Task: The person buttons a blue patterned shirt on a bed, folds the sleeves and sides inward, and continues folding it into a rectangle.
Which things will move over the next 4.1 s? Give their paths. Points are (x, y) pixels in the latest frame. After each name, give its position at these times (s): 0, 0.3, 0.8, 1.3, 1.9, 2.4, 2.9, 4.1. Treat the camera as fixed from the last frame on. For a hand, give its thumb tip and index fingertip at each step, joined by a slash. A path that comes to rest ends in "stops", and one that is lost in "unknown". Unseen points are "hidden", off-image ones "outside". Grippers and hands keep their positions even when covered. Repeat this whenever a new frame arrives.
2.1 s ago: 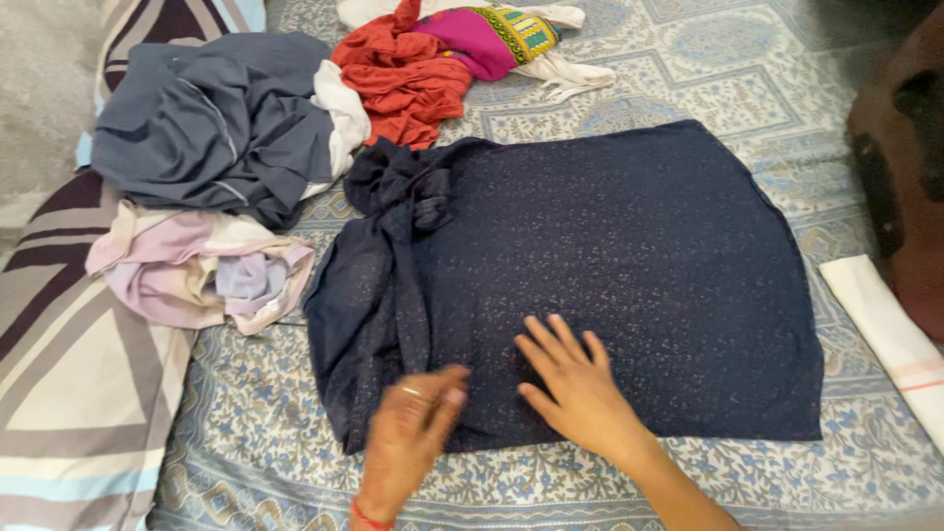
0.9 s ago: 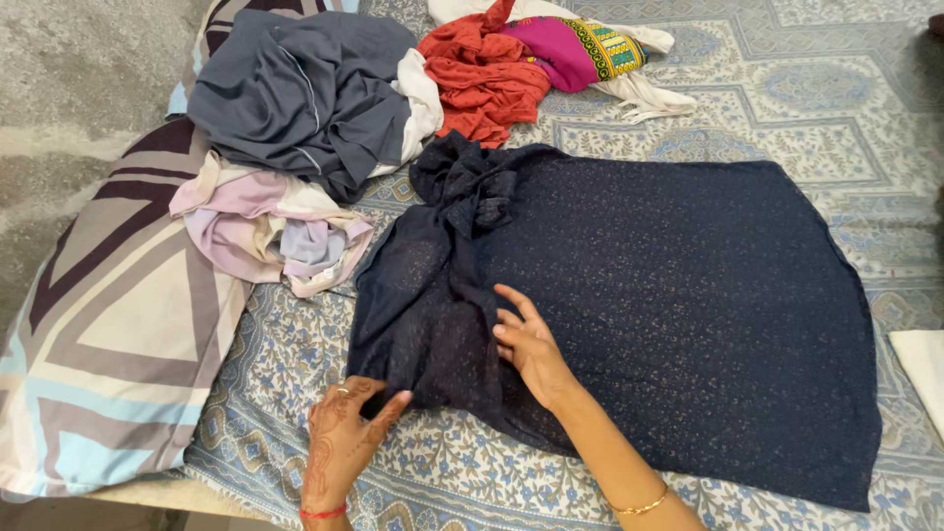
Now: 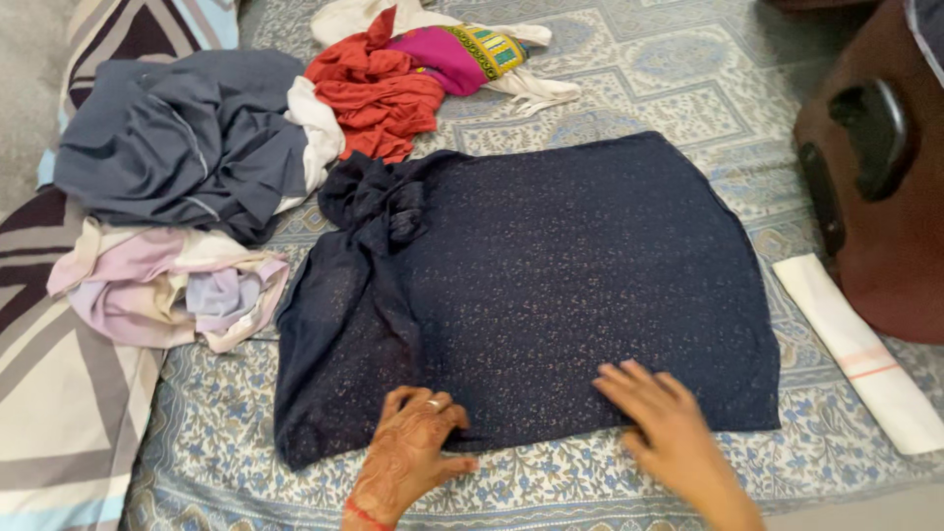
navy blue patterned shirt: (534, 295) (536, 289) (539, 268) (528, 254) (530, 254) (527, 262) (530, 261) (523, 251)
left hand: (474, 468)/(464, 425) (458, 428)/(430, 403) (447, 343)/(424, 336) (454, 293)/(433, 277) (585, 329)/(583, 286) (584, 333)/(581, 289) (315, 278)/(330, 272) (312, 304)/(320, 309)
right hand: (627, 428)/(600, 373) (734, 420)/(704, 378) (768, 343)/(761, 329) (716, 254)/(728, 244) (620, 289)/(641, 247) (666, 268)/(696, 234) (640, 254)/(665, 235) (451, 234)/(451, 182)

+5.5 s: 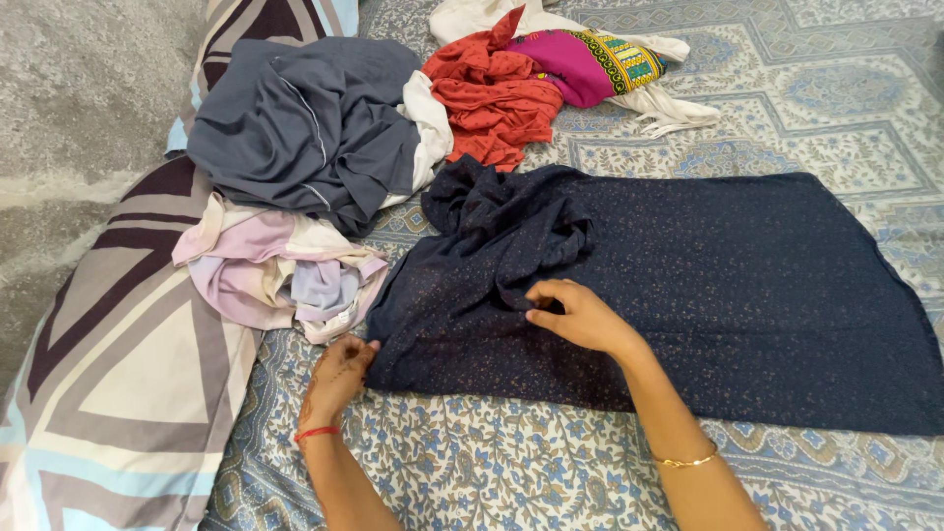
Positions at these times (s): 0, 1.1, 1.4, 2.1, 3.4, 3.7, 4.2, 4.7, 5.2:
navy blue patterned shirt: (652, 295) (649, 302) (653, 301) (639, 304) (638, 301) (636, 301) (632, 299) (643, 303) (645, 302)
left hand: (376, 343)/(370, 355) (469, 345)/(472, 335) (477, 337)/(483, 313) (477, 339)/(466, 299) (471, 334)/(461, 297) (470, 334)/(461, 298) (468, 333)/(459, 296) (475, 341)/(458, 292) (484, 362)/(474, 298)
right hand: (527, 318)/(529, 304) (583, 259)/(582, 252) (605, 251)/(608, 231) (713, 262)/(719, 233) (744, 266)/(739, 238) (721, 302)/(685, 255) (762, 297)/(745, 276) (773, 263)/(781, 239) (787, 256)/(841, 183)

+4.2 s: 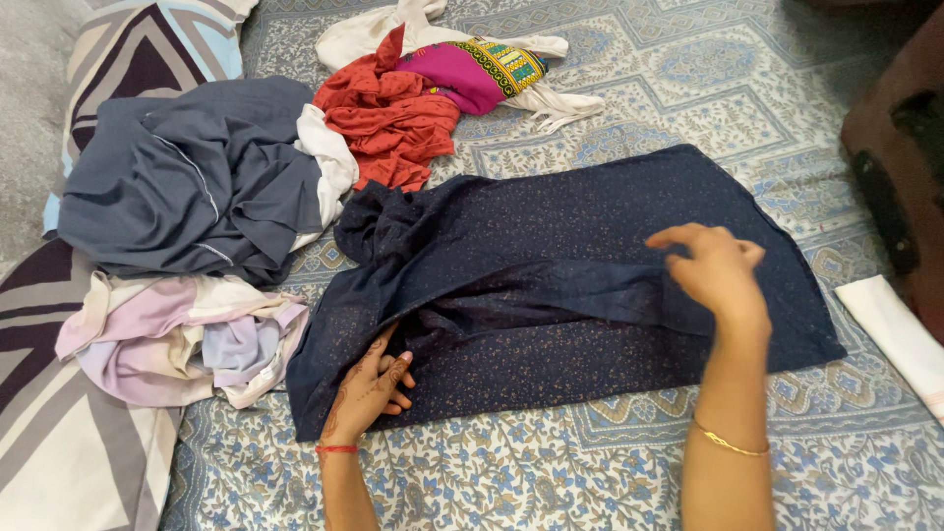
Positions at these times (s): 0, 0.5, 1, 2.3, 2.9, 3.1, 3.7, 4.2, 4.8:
left hand: (407, 357)/(394, 321) (415, 364)/(391, 318) (427, 383)/(407, 321) (469, 364)/(455, 339) (418, 412)/(389, 394) (353, 407)/(350, 408) (356, 413)/(332, 415) (339, 418)/(287, 440) (345, 419)/(320, 410)
right hand: (671, 264)/(654, 248) (670, 233)/(671, 210) (676, 225)/(708, 151) (727, 291)/(782, 247) (698, 308)/(699, 281) (569, 300)/(564, 282) (473, 328)/(492, 323) (460, 314)/(458, 309) (460, 304)/(460, 295)

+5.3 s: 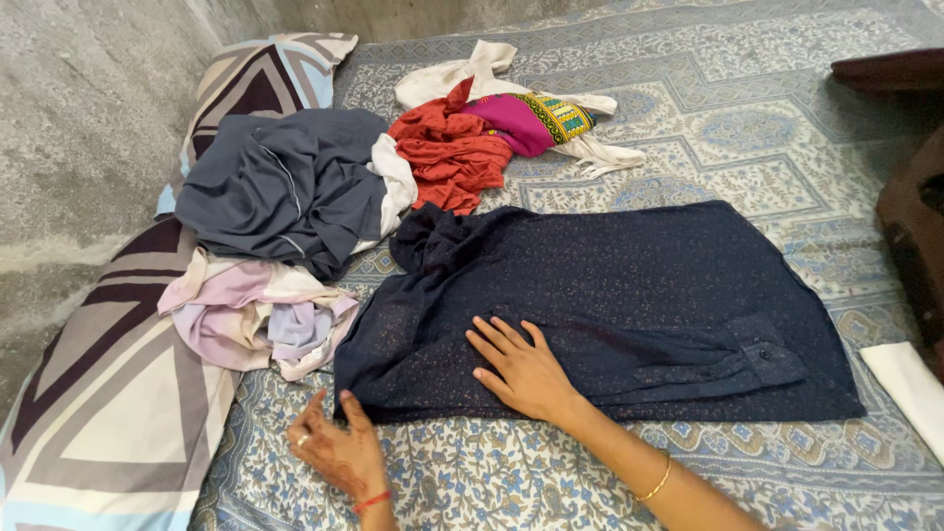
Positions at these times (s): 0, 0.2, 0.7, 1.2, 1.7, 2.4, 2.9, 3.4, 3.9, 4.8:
left hand: (347, 391)/(321, 396) (344, 347)/(324, 356) (351, 331)/(332, 335) (355, 334)/(321, 318) (337, 350)/(306, 313) (335, 335)/(296, 316) (353, 361)/(313, 330) (336, 348)/(296, 317) (503, 361)/(494, 324) (562, 353)/(534, 306)
right hand: (474, 375)/(468, 333) (471, 386)/(466, 336) (476, 384)/(471, 337) (468, 373)/(470, 336) (390, 371)/(403, 317) (390, 372)/(400, 323) (394, 369)/(389, 321) (392, 381)/(378, 343) (554, 360)/(551, 321) (718, 321)/(737, 305)

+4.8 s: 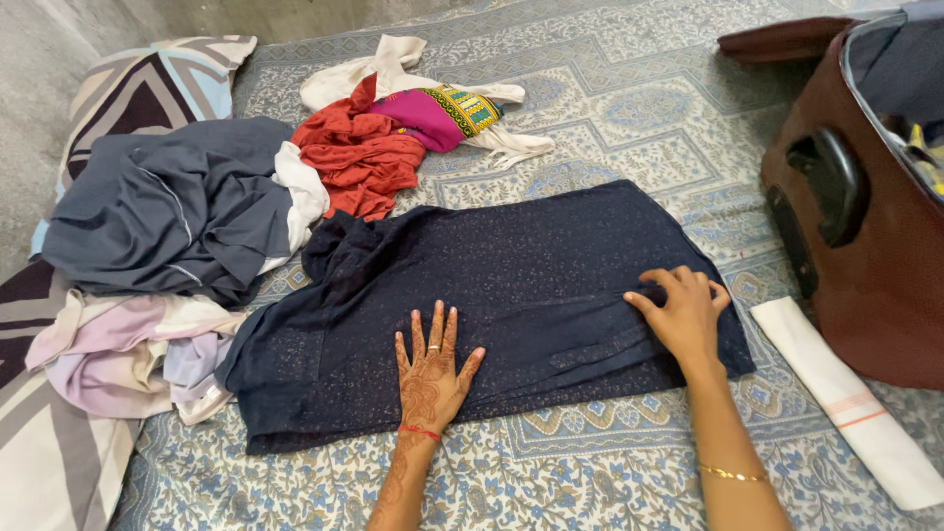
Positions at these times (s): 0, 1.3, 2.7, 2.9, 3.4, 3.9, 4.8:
navy blue patterned shirt: (499, 313) (502, 314) (491, 315) (487, 312) (499, 319) (495, 328) (493, 333)
left hand: (483, 352)/(452, 307) (449, 293)/(432, 294) (416, 227)/(412, 213) (411, 235)/(413, 218) (406, 279)/(415, 256) (402, 315)/(422, 299) (532, 294)/(516, 258)
right hand: (629, 299)/(645, 282) (596, 259)/(619, 258) (612, 199)/(589, 167) (612, 191)/(593, 170) (653, 214)/(643, 208) (689, 264)/(673, 260) (569, 283)/(586, 244)

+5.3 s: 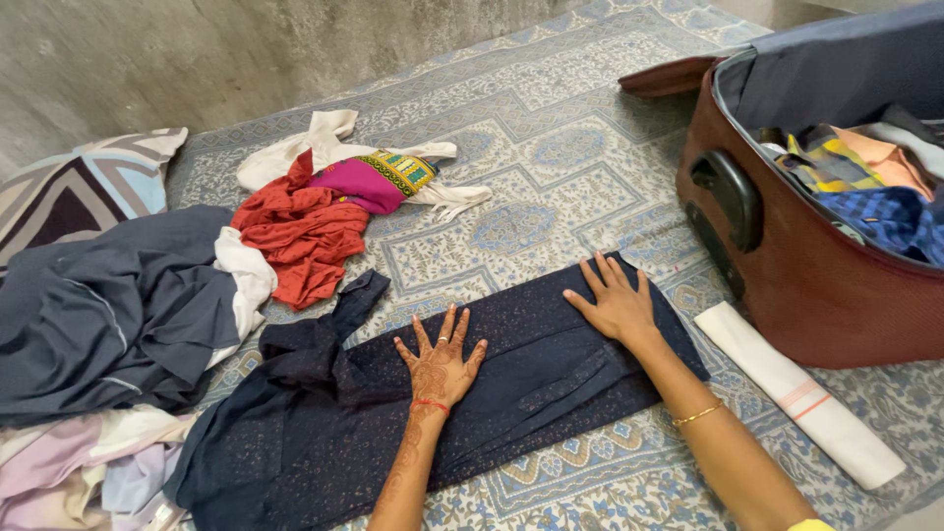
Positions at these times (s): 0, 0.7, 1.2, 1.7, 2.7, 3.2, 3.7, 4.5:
navy blue patterned shirt: (450, 388) (453, 404) (467, 393) (475, 388) (451, 402) (476, 388) (462, 394) (460, 398)
left hand: (485, 345)/(465, 310) (281, 399)/(306, 388) (244, 418)/(260, 400) (251, 414)/(249, 395) (259, 404)/(221, 391) (236, 420)/(223, 400) (227, 382)/(200, 377) (244, 383)/(230, 367)
right hand: (568, 295)/(585, 260) (542, 298)/(550, 275) (355, 339)/(332, 297) (319, 308)/(324, 305) outside (341, 457)/(338, 453) (362, 436)/(351, 409) (361, 418)/(371, 367)

